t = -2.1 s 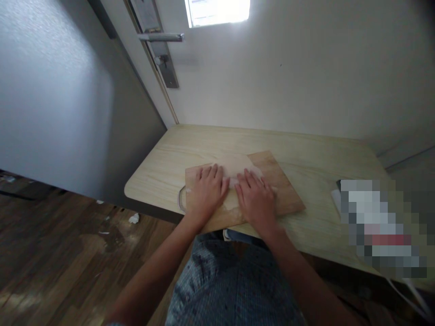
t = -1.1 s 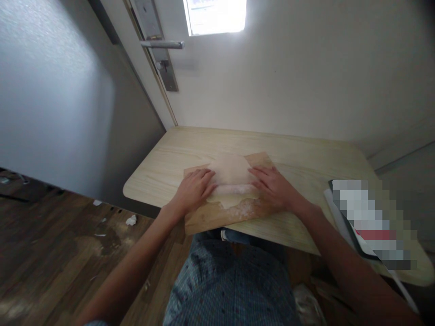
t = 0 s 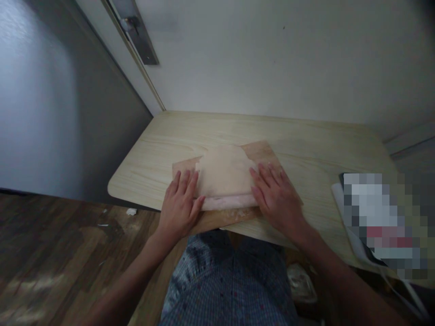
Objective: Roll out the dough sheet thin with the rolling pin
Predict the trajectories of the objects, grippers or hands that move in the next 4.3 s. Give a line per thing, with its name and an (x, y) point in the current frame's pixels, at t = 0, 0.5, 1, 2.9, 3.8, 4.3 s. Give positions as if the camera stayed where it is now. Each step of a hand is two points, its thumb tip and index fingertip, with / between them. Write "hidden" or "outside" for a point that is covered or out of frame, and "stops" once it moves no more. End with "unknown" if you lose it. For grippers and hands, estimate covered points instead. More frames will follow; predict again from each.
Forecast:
wooden rolling pin: (229, 202) (233, 215) (248, 201) (313, 197) (239, 178) (248, 177)
left hand: (203, 197)/(200, 174) (206, 223)/(200, 198) (214, 216)/(211, 209) unknown
right hand: (255, 188)/(250, 170) (261, 212)/(257, 192) (277, 203)/(279, 190) unknown

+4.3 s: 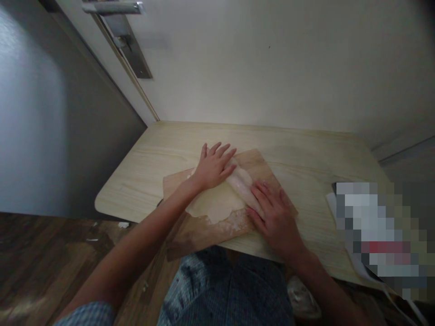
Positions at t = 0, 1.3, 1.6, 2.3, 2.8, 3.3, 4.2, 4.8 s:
wooden rolling pin: (242, 188) (250, 180) (251, 181) (259, 183) (257, 184) (260, 179) (259, 184) (259, 185)
pale dough sheet: (219, 194) (224, 189) (223, 189) (221, 189) (220, 190) (222, 188) (220, 186) (218, 185)
left hand: (234, 166)/(236, 151) (257, 152)/(260, 146) (258, 152)/(262, 147) (271, 151)/(270, 143) (265, 142)/(263, 137) (233, 189)/(231, 168) (222, 162)/(224, 158) (216, 157)/(207, 162)
right hand: (249, 208)/(249, 189) (259, 209)/(254, 188) (258, 210)/(255, 189) (265, 208)/(263, 189) (262, 206)/(263, 187) (264, 206)/(266, 188) (263, 220)/(268, 200) (264, 220)/(267, 200)

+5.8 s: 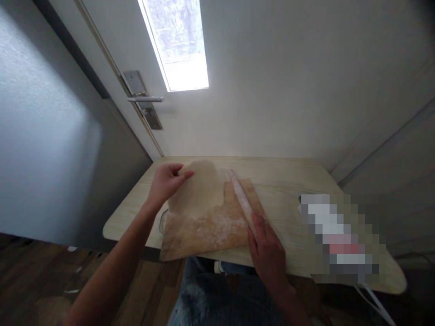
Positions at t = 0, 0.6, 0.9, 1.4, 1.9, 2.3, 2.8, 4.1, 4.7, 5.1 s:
wooden rolling pin: (244, 202) (244, 203) (244, 202) (245, 204) (244, 204) (244, 205) (239, 204) (232, 204) (239, 204) (238, 204)
pale dough sheet: (197, 190) (208, 219) (207, 213) (209, 209) (208, 210) (208, 210) (208, 210) (207, 215) stops
left hand: (195, 174)/(190, 180) (216, 208)/(214, 191) (216, 247)/(218, 215) (223, 233)/(220, 209) unknown
right hand: (251, 231)/(252, 215) (250, 231)/(252, 215) (250, 231)/(252, 215) (251, 232)/(253, 215) (250, 231)/(253, 214) (251, 232)/(252, 215) (248, 229)/(248, 212) (245, 228)/(240, 206) (247, 220)/(243, 206) (245, 220)/(241, 205)

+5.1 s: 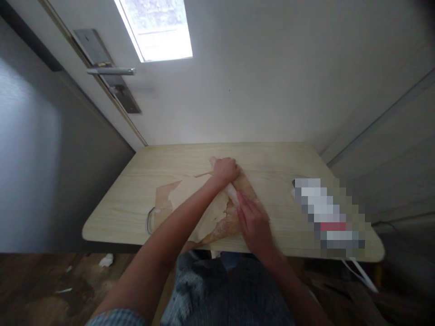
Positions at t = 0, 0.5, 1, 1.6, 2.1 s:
wooden rolling pin: (232, 192) (208, 197) (217, 196) (228, 192) (232, 190)
left hand: (235, 166)/(232, 168) (203, 179)/(204, 180) (223, 174)/(219, 163) (236, 165)/(234, 169) (249, 170)/(250, 171)
right hand: (239, 208)/(235, 194) (212, 229)/(203, 219) (232, 219)/(215, 204) (234, 212)/(229, 192) (235, 211)/(234, 192)

